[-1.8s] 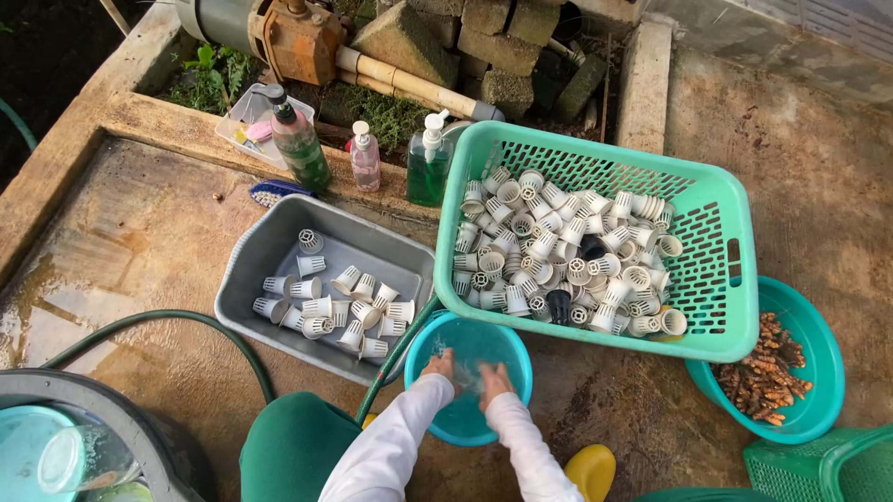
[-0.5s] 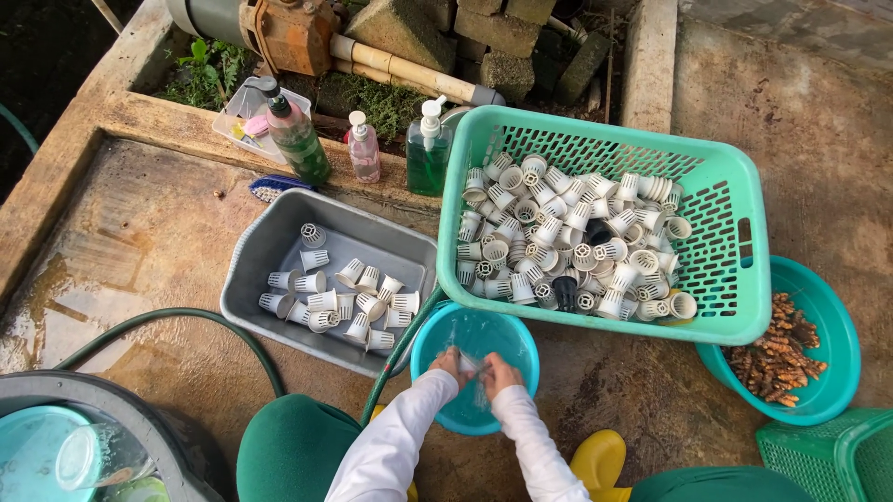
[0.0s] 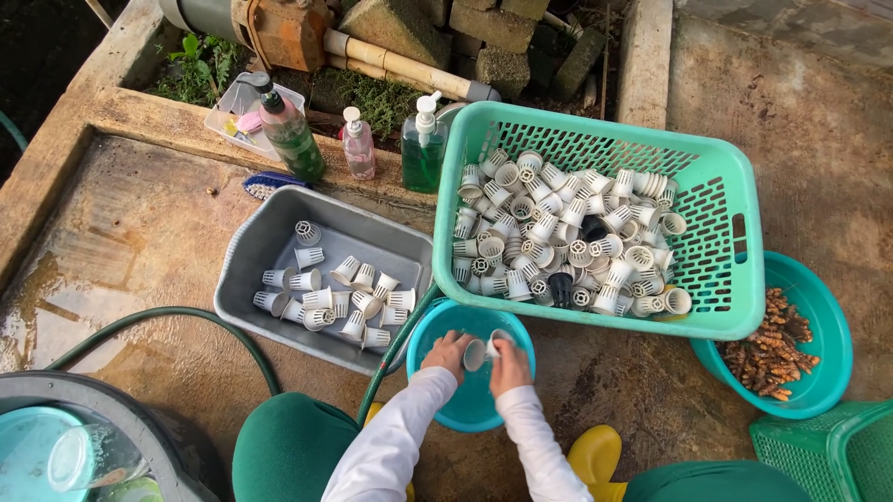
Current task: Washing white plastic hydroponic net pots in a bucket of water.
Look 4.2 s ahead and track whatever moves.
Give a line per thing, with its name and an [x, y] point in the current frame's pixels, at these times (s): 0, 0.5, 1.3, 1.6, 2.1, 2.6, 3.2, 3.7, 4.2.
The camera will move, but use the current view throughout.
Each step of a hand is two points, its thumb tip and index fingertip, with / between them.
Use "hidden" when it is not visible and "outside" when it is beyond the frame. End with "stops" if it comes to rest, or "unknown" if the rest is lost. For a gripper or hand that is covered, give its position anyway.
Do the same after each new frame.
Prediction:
white plastic net pot: [474, 356] [479, 327] [484, 341] hidden hidden hidden hidden [470, 349] [470, 325]
white plastic net pot: [498, 343] [515, 356] [509, 342] [498, 362] [502, 355] [476, 372] [476, 372] [509, 357] [484, 332]
left hand: [458, 368]/[475, 339] [488, 338]/[470, 315] [479, 359]/[482, 331] [446, 351]/[451, 339] [434, 368]/[460, 332] [441, 380]/[445, 370] [446, 370]/[450, 366] [484, 327]/[461, 333] [484, 355]/[459, 304]
right hand: [494, 358]/[496, 343] [521, 348]/[528, 331] [496, 363]/[492, 339] [485, 382]/[477, 368] [512, 351]/[506, 353] [483, 372]/[489, 367] [483, 385]/[479, 373] [531, 352]/[516, 347] [478, 330]/[488, 324]

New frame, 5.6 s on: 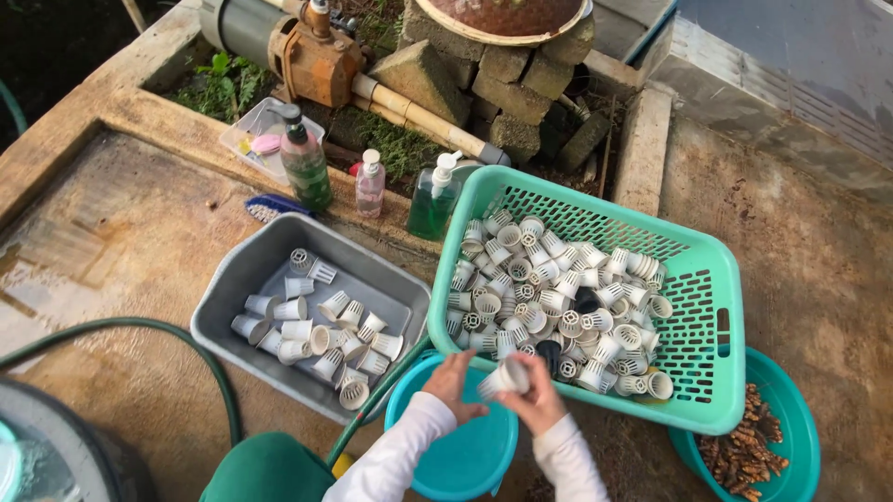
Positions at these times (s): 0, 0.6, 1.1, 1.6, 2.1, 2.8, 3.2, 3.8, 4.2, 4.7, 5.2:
white plastic net pot: [500, 381] [470, 413] [469, 406] [469, 399] [453, 421] [451, 411] [458, 403] [467, 414] [460, 406] [459, 415] [467, 411]
white plastic net pot: [513, 376] [473, 413] [485, 423] [498, 433] [467, 455] [469, 427] [468, 431] [464, 437] hidden hidden hidden
left hand: [483, 404]/[472, 351] [457, 435]/[465, 400] [431, 422]/[435, 396] [472, 409]/[465, 391] [452, 431]/[449, 410] [447, 425]/[442, 394] [459, 417]/[453, 394] [458, 430]/[472, 401] [463, 416]/[461, 396] [465, 425]/[463, 386] [458, 426]/[468, 399]
right hand: [500, 395]/[512, 356] [467, 420]/[475, 396] [464, 426]/[471, 412] [506, 411]/[508, 401] [463, 412]/[464, 419] [474, 415]/[470, 410] [472, 409]/[473, 411] [480, 393]/[468, 402] [475, 399]/[472, 411] [468, 400]/[466, 420] [482, 391]/[478, 410]

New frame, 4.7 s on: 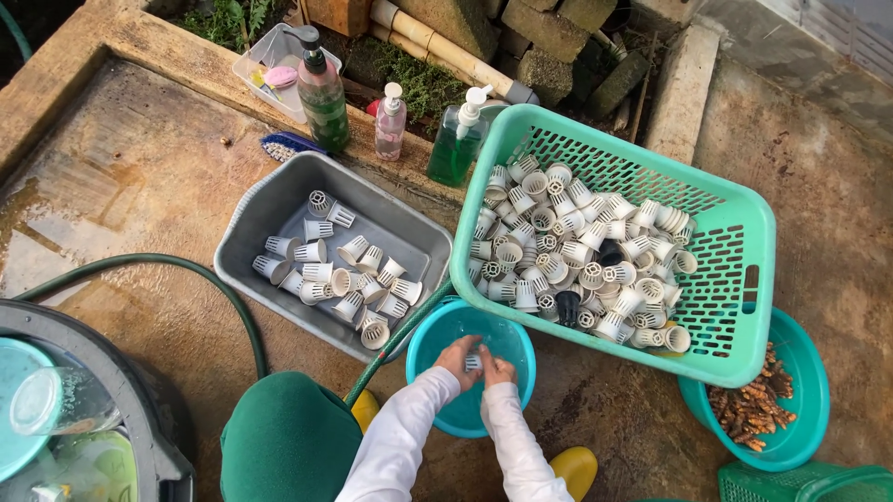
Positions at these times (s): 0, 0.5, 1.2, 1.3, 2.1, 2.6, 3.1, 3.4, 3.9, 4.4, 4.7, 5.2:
white plastic net pot: [473, 363] [481, 359] [468, 332] [477, 338] [493, 352] [469, 355] [473, 359] [472, 357] [467, 359] [464, 355] [479, 363] [485, 358]
white plastic net pot: hidden hidden [496, 361] [507, 362] [521, 357] [490, 384] [499, 370] [486, 380] [482, 393] [504, 375] [480, 388] [487, 385]
left hand: [479, 372]/[477, 335] [472, 373]/[482, 347] [481, 350]/[461, 329] [487, 354]/[470, 325] [486, 365]/[498, 338] [468, 364]/[458, 333] [471, 344]/[468, 359] [475, 366]/[469, 355] [457, 339]/[459, 354] [472, 372]/[462, 351] [478, 380]/[467, 343] [488, 361]/[483, 350]
right hand: [482, 349]/[479, 367] [496, 340]/[491, 358] [513, 359]/[520, 342] [526, 358]/[524, 347] [513, 362]/[527, 355] [493, 366]/[498, 374] [504, 373]/[506, 366] [489, 363]/[495, 372] [495, 379]/[494, 369] [507, 363]/[506, 355] [487, 379]/[485, 347] [495, 355]/[500, 370]

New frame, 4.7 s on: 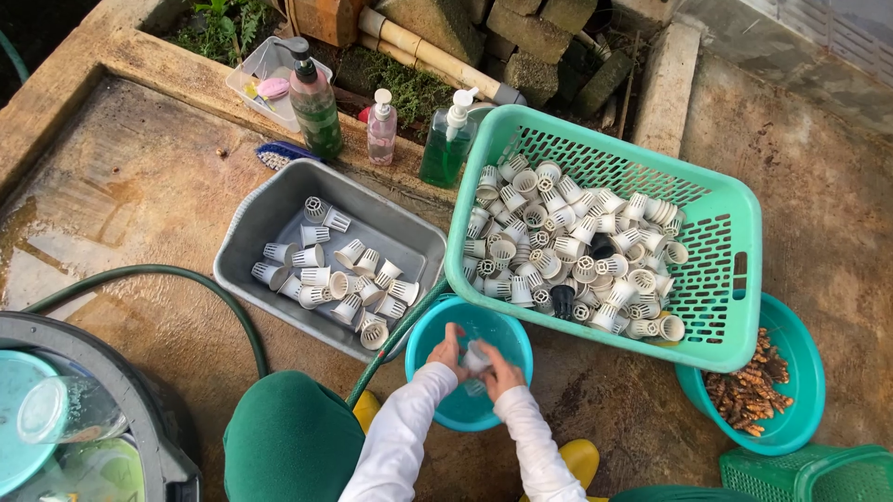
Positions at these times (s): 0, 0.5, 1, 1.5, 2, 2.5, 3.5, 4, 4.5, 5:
white plastic net pot: [474, 358] [480, 353] [471, 344] [461, 362] [476, 365] [480, 364] [472, 373] [483, 379] [495, 385] [396, 330]
white plastic net pot: [476, 382] [483, 379] [492, 376] [485, 372] [477, 367] [482, 366] [469, 368] [477, 368] [485, 368] [386, 321]
left hand: [473, 374]/[462, 339] [483, 356]/[478, 346] [469, 367]/[464, 333] [459, 377]/[453, 352] [464, 368]/[474, 349] [462, 370]/[473, 351] [468, 382]/[457, 347] unknown
right hand: [482, 373]/[479, 342] [489, 349]/[495, 364] [503, 353]/[501, 354] [464, 368]/[471, 364] [478, 352]/[489, 353] [481, 365]/[492, 360] [486, 391]/[481, 363] unknown

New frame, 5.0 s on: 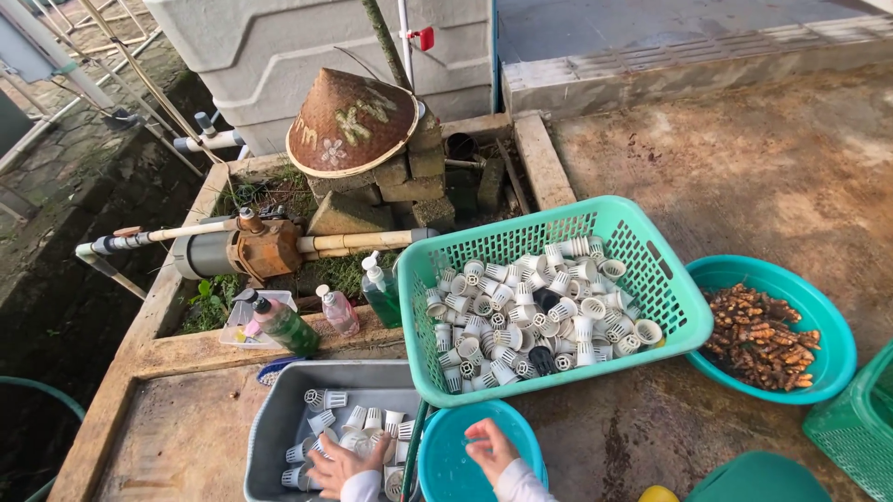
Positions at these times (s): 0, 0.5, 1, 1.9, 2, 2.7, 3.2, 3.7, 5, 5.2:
white plastic net pot: [354, 445] [308, 454] stops
white plastic net pot: hidden [509, 338] [505, 329] [477, 428] [478, 428] [475, 450] [477, 448] [469, 446] [470, 436] [474, 445]
left hand: [390, 439]/[329, 436] [430, 455]/[398, 429] [446, 457]/[419, 430] [464, 432]/[468, 426] [469, 433]/[470, 426] [480, 450]/[470, 445] [480, 456]/[466, 440] [473, 448]/[466, 432] [469, 441]/[463, 434] [481, 453]/[471, 437]
right hand: [469, 448]/[472, 434] [509, 344]/[506, 337] [500, 335]/[500, 334] [484, 418]/[484, 419] [485, 416]/[487, 418] [481, 430]/[490, 441] [481, 432]/[489, 438] [475, 429]/[477, 431] [483, 439]/[479, 429] [483, 432]/[487, 432]

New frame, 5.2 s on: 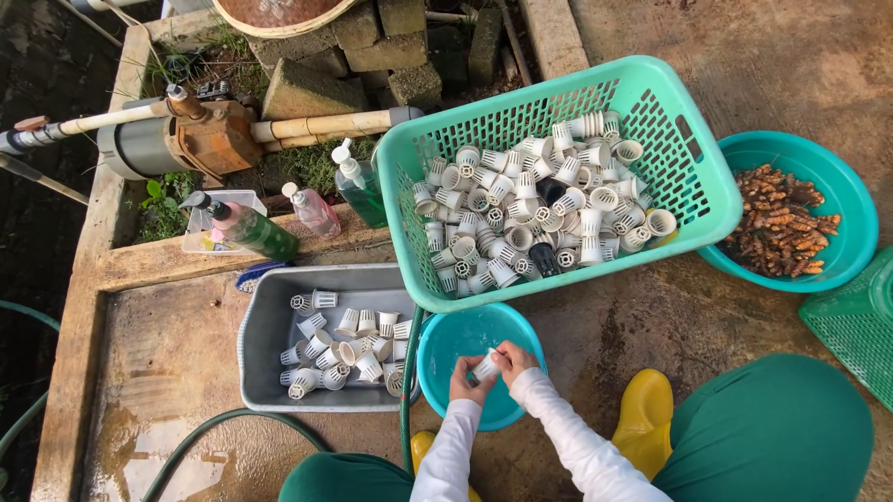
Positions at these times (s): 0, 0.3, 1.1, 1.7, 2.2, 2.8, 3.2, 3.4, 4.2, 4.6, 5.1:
white plastic net pot: [486, 368] [476, 369] [489, 366] [481, 357] [483, 376] [485, 364] [473, 354] [481, 356] [488, 366] [487, 357] [446, 348]
left hand: [494, 375]/[481, 358] [483, 370]/[477, 362] [500, 375]/[479, 356] [495, 371]/[477, 346] [473, 385]/[470, 369] [466, 360]/[475, 357] [487, 370]/[470, 351] [487, 372]/[470, 348] [483, 389]/[474, 359] [476, 373]/[474, 347] [437, 353]/[432, 343]
right hand: [496, 356]/[500, 355] [488, 366]/[489, 362] [492, 346]/[501, 356] [490, 342]/[497, 355] [502, 370]/[498, 349] [496, 353]/[496, 349] [493, 359]/[485, 358] [487, 357]/[484, 337] [500, 358]/[498, 351] [499, 353]/[499, 347] [519, 310]/[508, 303]

